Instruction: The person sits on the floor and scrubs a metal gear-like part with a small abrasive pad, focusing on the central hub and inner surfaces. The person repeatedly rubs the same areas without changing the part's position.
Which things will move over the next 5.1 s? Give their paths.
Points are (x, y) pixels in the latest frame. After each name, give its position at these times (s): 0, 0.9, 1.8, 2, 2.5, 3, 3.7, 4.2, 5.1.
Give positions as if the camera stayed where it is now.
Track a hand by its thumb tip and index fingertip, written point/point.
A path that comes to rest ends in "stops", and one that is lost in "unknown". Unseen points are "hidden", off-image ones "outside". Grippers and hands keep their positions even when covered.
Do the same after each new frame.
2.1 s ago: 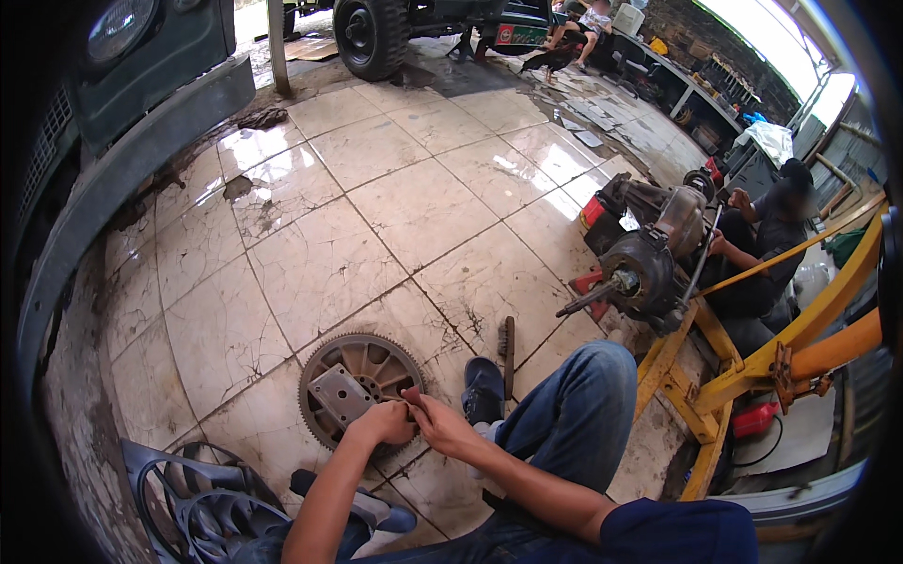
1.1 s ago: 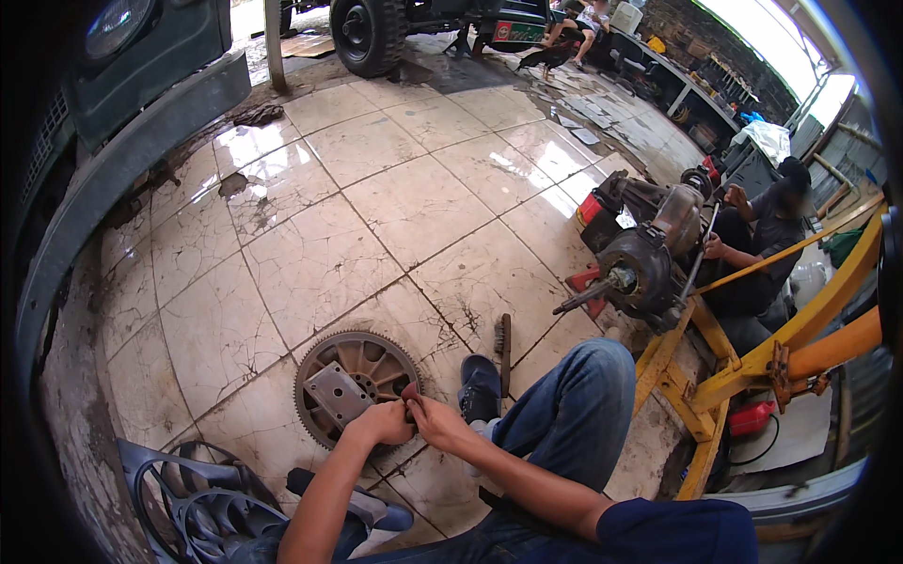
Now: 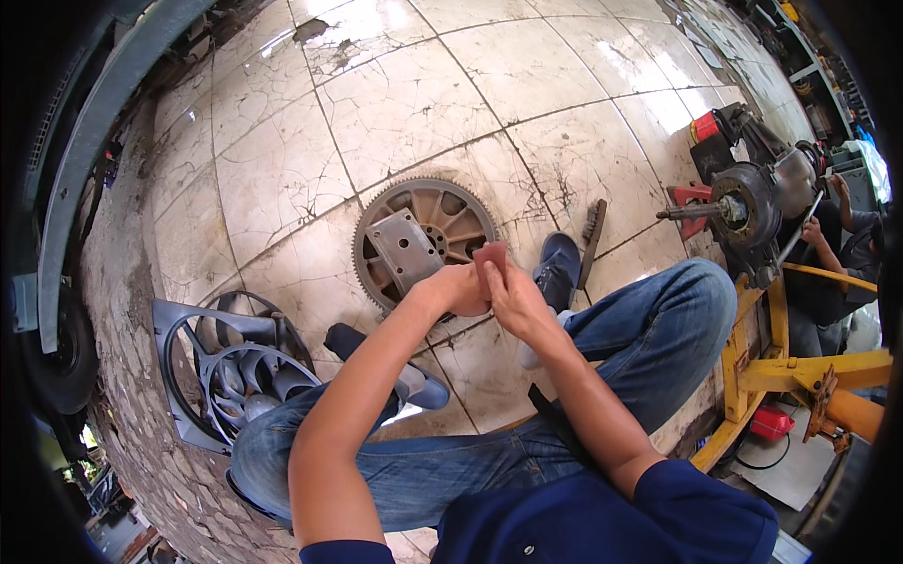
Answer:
right hand: (492, 262)/(489, 257) (487, 272)/(486, 257) (480, 274)/(479, 258) (478, 278)/(474, 260) (482, 274)/(478, 257) (475, 272)/(474, 258) (479, 276)/(477, 259) (482, 278)/(488, 259) (478, 272)/(476, 260)

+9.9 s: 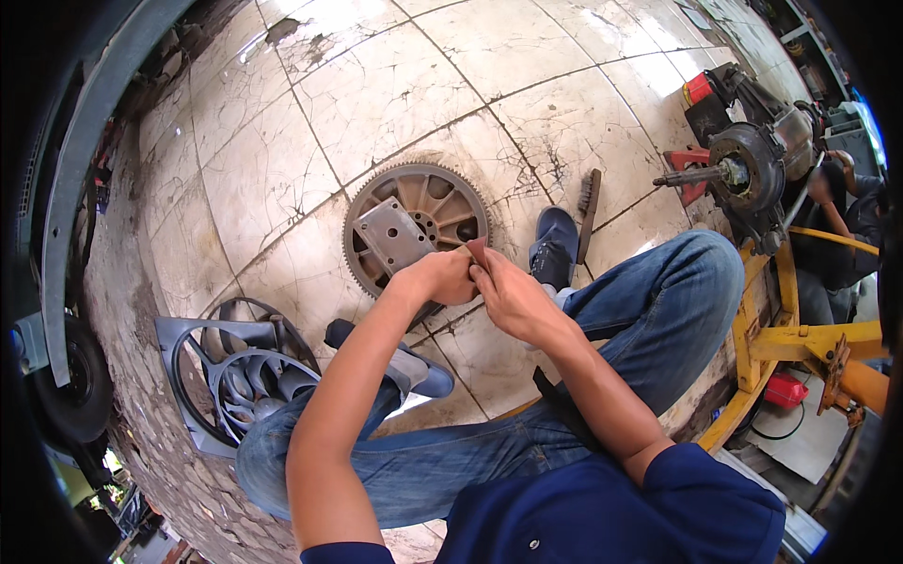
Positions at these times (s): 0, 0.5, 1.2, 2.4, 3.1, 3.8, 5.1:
right hand: (476, 269)/(475, 252) (474, 265)/(473, 245) (470, 270)/(466, 234) (472, 265)/(474, 245) (469, 264)/(466, 253) (480, 257)/(482, 253) (478, 265)/(484, 256)

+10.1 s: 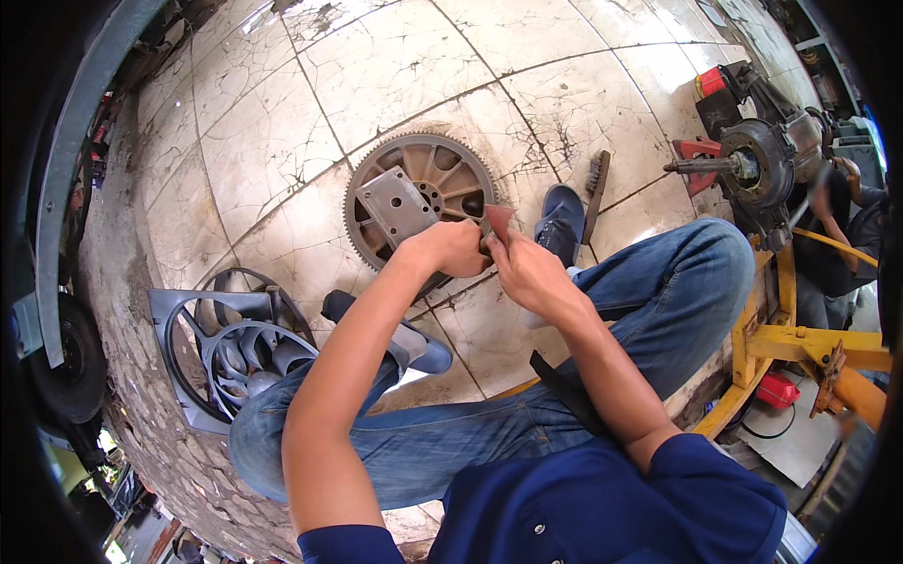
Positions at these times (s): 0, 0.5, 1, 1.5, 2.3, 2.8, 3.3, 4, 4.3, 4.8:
right hand: (494, 243)/(500, 239) (495, 250)/(500, 215) (495, 261)/(501, 229) (493, 259)/(498, 215) (490, 257)/(500, 236) (491, 252)/(505, 238) (494, 251)/(506, 246) (493, 254)/(502, 241) (491, 255)/(500, 238) (488, 255)/(501, 228)

